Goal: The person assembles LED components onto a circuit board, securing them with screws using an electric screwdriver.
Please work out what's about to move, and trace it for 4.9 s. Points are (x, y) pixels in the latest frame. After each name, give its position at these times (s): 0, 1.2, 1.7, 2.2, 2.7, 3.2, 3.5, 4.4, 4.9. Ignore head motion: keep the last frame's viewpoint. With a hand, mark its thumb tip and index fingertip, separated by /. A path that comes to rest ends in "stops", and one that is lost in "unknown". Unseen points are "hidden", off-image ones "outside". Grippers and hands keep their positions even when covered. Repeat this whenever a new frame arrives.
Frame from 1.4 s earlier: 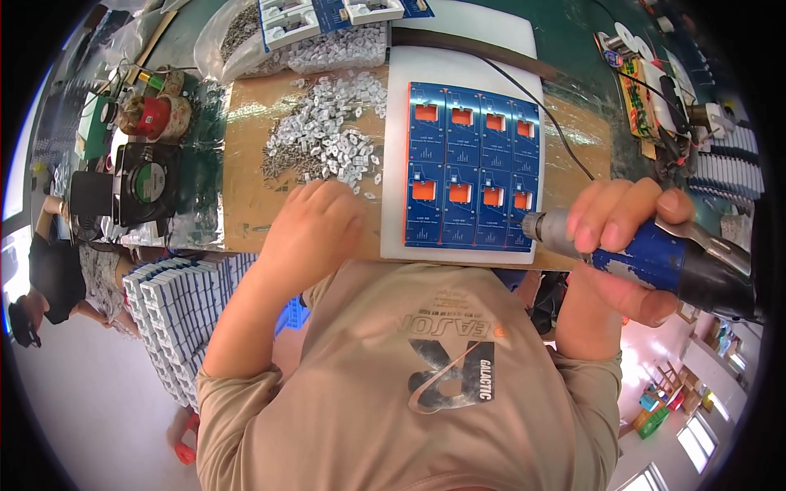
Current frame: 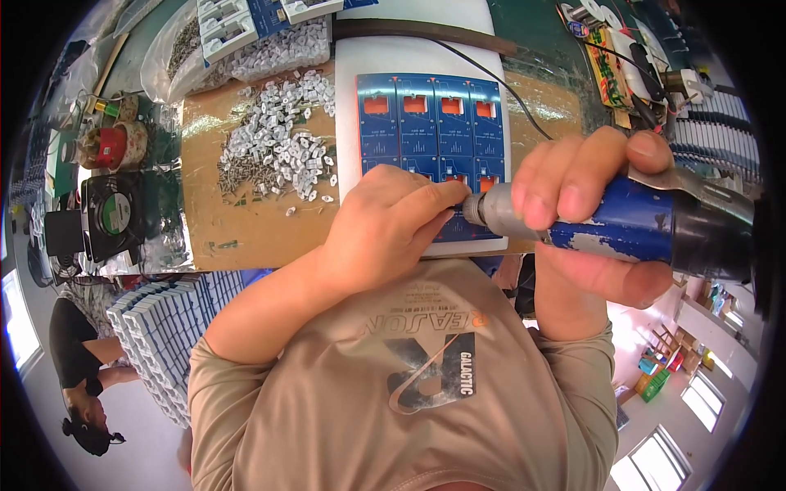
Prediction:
blue and black electric screwdriver: (620, 221) (563, 217) (558, 215) (634, 243) (625, 187) (646, 178) (644, 145) (629, 135) (618, 137)
left hand: (445, 214)/(462, 192) (435, 226)/(472, 162) (430, 221)/(468, 160) (342, 180)/(347, 151) (317, 216)/(318, 207) (362, 200)/(363, 185) (453, 180)/(473, 150) (451, 162)/(478, 131) (443, 159)/(470, 128)
right hand: (657, 331)/(645, 121) (550, 318)/(531, 141) (547, 310)/(529, 160) (648, 334)/(672, 165) (653, 240)/(642, 133) (687, 236)/(668, 123) (698, 197)/(658, 77) (672, 133)/(602, 65) (657, 142)/(598, 69)

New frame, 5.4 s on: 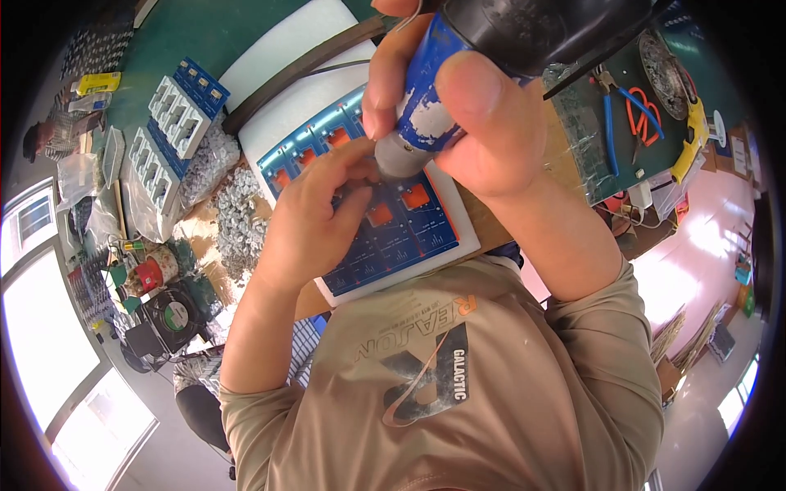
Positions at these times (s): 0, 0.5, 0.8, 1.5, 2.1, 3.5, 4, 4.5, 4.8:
blue and black electric screwdriver: (442, 74) (391, 39) (372, 41) (349, 56) (311, 89) (447, 72) (461, 75) (398, 80) (401, 74)
left hand: (361, 196)/(370, 149) (369, 211)/(354, 166) (378, 213)/(354, 167) (379, 213)/(360, 172) (384, 214)/(373, 177) (384, 213)/(383, 185) stops
right hand: (452, 50)/(379, 6) outside outside/(332, 6) outside/(290, 3) (236, 46)/(249, 43) (480, 22)/outside (514, 35)/outside (544, 28)/outside outside

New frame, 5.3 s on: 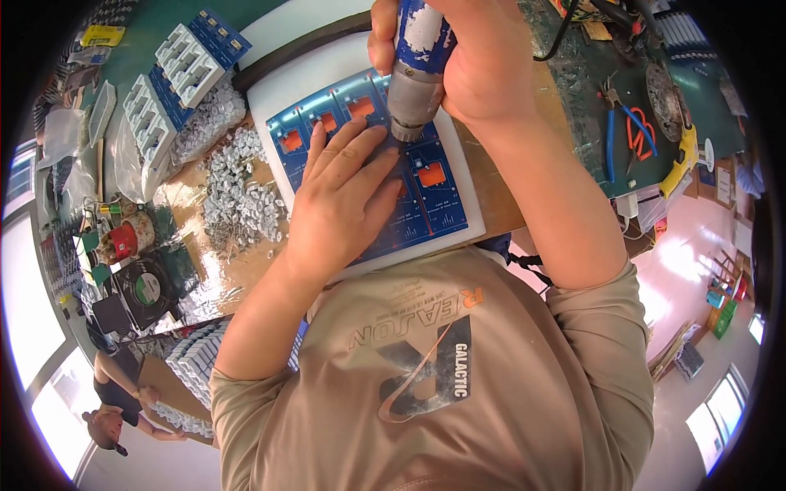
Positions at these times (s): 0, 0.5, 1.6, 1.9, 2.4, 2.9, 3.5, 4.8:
blue and black electric screwdriver: (424, 31) (403, 27) (388, 29) (384, 30) (376, 41) (513, 53) (490, 50) (498, 66)
left hand: (388, 186)/(392, 155) (389, 186)/(383, 146) (390, 184)/(383, 146) (391, 184)/(382, 147) (389, 184)/(385, 145) (387, 166)/(392, 151) (389, 159)/(386, 152) (419, 159)/(409, 149)
right hand: outside outside/(365, 2) unknown

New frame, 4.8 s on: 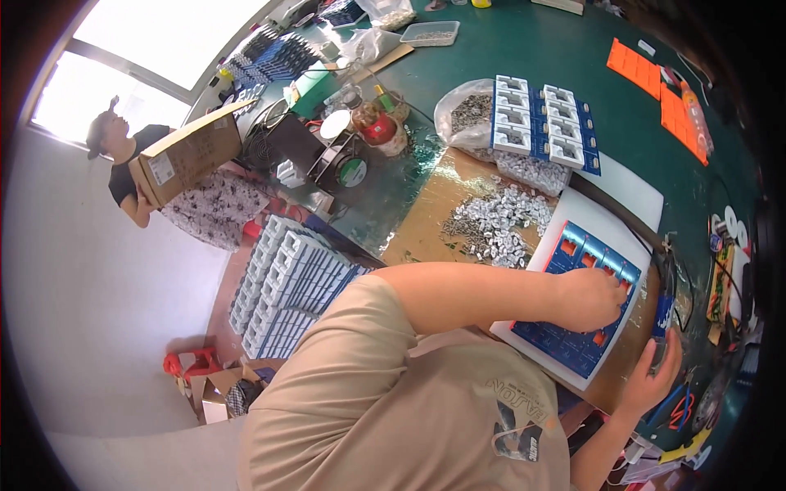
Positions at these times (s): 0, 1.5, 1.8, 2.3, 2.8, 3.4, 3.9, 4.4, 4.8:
left hand: (596, 322)/(595, 312) (585, 331)/(601, 315) (584, 334)/(601, 318) (583, 309)/(593, 304) (588, 314)/(594, 309) (597, 309)/(602, 305) (590, 309)/(594, 302) stops

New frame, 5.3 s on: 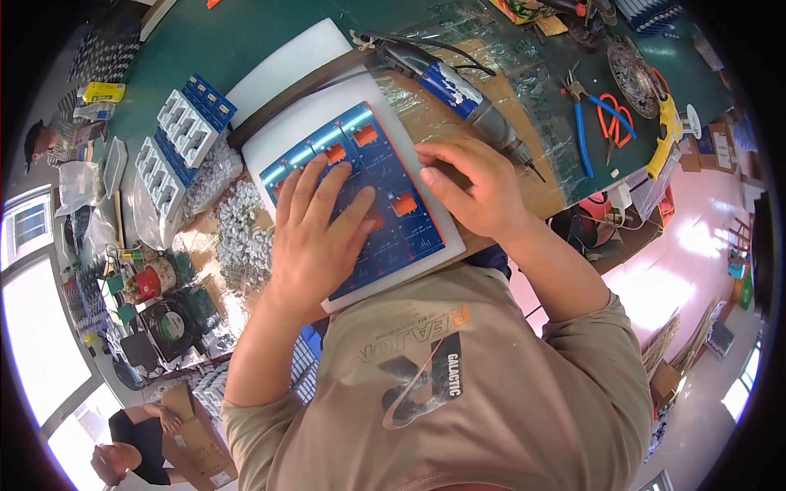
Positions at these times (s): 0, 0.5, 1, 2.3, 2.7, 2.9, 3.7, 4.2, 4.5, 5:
blue circuit board panel with white housings: (354, 203) (354, 203) (354, 203) (224, 224) (241, 240) (263, 238) (275, 230) (274, 229) (279, 233) (284, 237)
left hand: (366, 226)/(368, 195) (381, 247)/(367, 191) (397, 250)/(374, 190) (248, 297)/(202, 254) (216, 326)/(202, 254) (232, 324)/(224, 251) (235, 313)/(222, 235) (226, 306)/(221, 220) (232, 303)/(228, 222) (232, 319)/(230, 245)
right hand: (430, 175)/(425, 150) (412, 214)/(421, 188) (429, 235)/(454, 230) (257, 259)/(236, 212) (245, 262)/(228, 234) (261, 262)/(242, 237) (277, 253)/(254, 225) (288, 265)/(272, 230) (290, 264)/(274, 229) (300, 308)/(265, 259)

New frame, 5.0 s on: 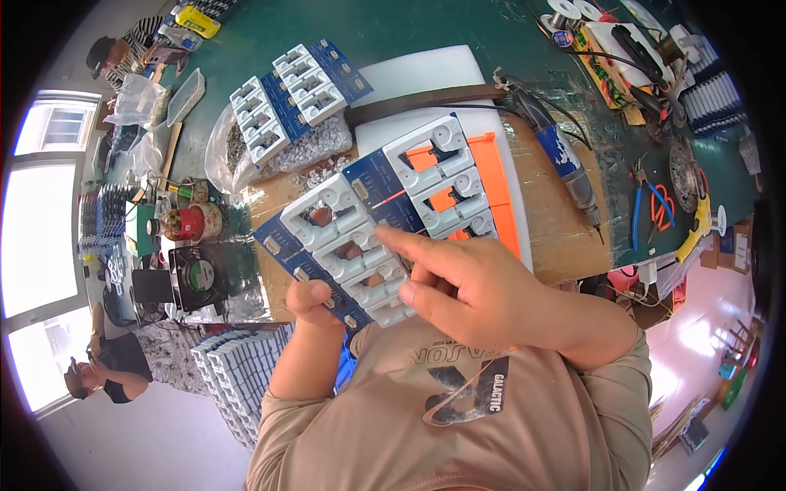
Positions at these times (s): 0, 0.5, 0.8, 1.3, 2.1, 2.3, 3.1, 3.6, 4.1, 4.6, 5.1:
blue circuit board panel with white housings: (378, 225) (377, 228) (378, 231) (352, 199) (377, 200) (372, 199) (404, 233) stops
left hand: (314, 287)/(330, 212) (312, 301)/(319, 215) (309, 298)/(319, 216) (295, 244)/(302, 175) (303, 236)/(320, 172) (300, 243)/(313, 177) (324, 281)/(352, 202) (314, 282)/(353, 201) (323, 282)/(353, 210) (327, 288)/(340, 213) (331, 292)/(350, 211)
right hand: (412, 292)/(386, 236) (409, 307)/(382, 241) (410, 307)/(380, 241) (462, 477)/(486, 471) (481, 437)/(515, 452) (469, 435)/(477, 441) (504, 233)/(483, 208) (510, 248)/(487, 216) (512, 248)/(487, 218) (498, 244)/(480, 211) (500, 241)/(478, 209)

